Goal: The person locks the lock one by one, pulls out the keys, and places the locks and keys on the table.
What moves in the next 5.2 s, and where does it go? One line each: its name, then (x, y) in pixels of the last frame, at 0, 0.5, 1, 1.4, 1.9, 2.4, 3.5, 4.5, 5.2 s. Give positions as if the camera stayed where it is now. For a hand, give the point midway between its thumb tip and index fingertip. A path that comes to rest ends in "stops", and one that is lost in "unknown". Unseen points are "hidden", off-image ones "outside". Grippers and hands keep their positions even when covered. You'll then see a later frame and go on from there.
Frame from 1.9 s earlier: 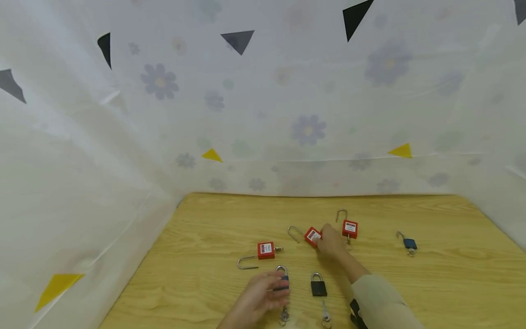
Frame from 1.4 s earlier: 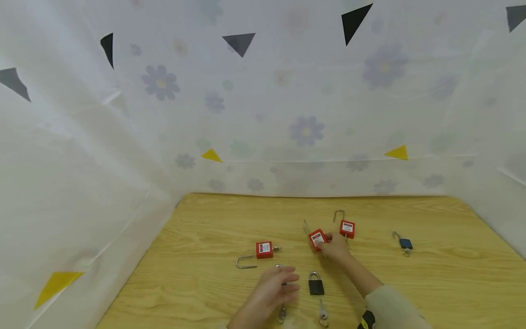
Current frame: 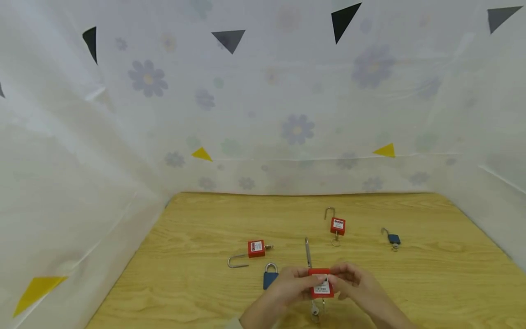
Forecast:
red padlock with long shackle: (321, 283) (331, 303) (327, 302) (326, 301) (324, 296) (313, 274) (313, 273) (294, 270) (299, 278)
silver key on a ring: (323, 303) (332, 324) (328, 323) (326, 324) (325, 319) (320, 298) (318, 299) (355, 316) (357, 314)
left hand: (327, 277) (336, 295) (332, 296) (332, 294) (331, 289) (320, 268) (318, 265) (301, 266) (304, 274)
right hand: (331, 271) (317, 250) (322, 253) (324, 257) (324, 255) (321, 284) (319, 299) (359, 316) (362, 314)

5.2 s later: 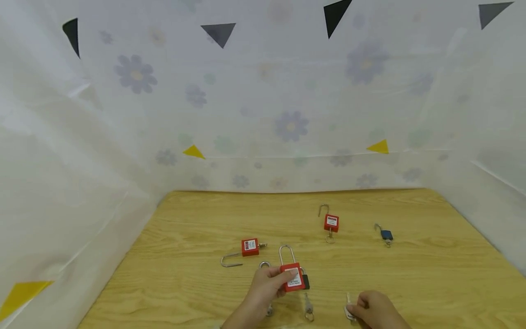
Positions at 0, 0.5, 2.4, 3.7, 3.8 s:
red padlock with long shackle: (293, 277) (319, 277) (342, 279) stops
left hand: (298, 272) (323, 270) (339, 270) (301, 271) unknown
right hand: (355, 311) (384, 307) (406, 287) (385, 241) unknown

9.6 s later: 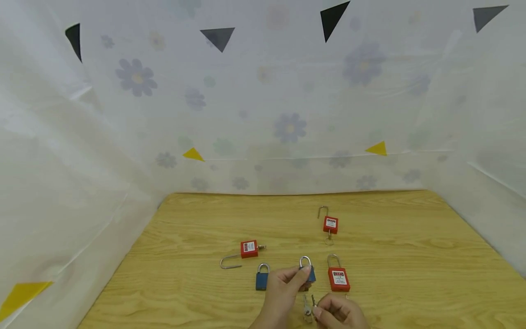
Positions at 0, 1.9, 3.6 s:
small blue padlock: (308, 274) (303, 277) (381, 283)
small silver key on a ring: (315, 306) (385, 311) (387, 314)
left hand: (315, 270) (310, 273) (384, 281)
right hand: (319, 309) (391, 314) unknown

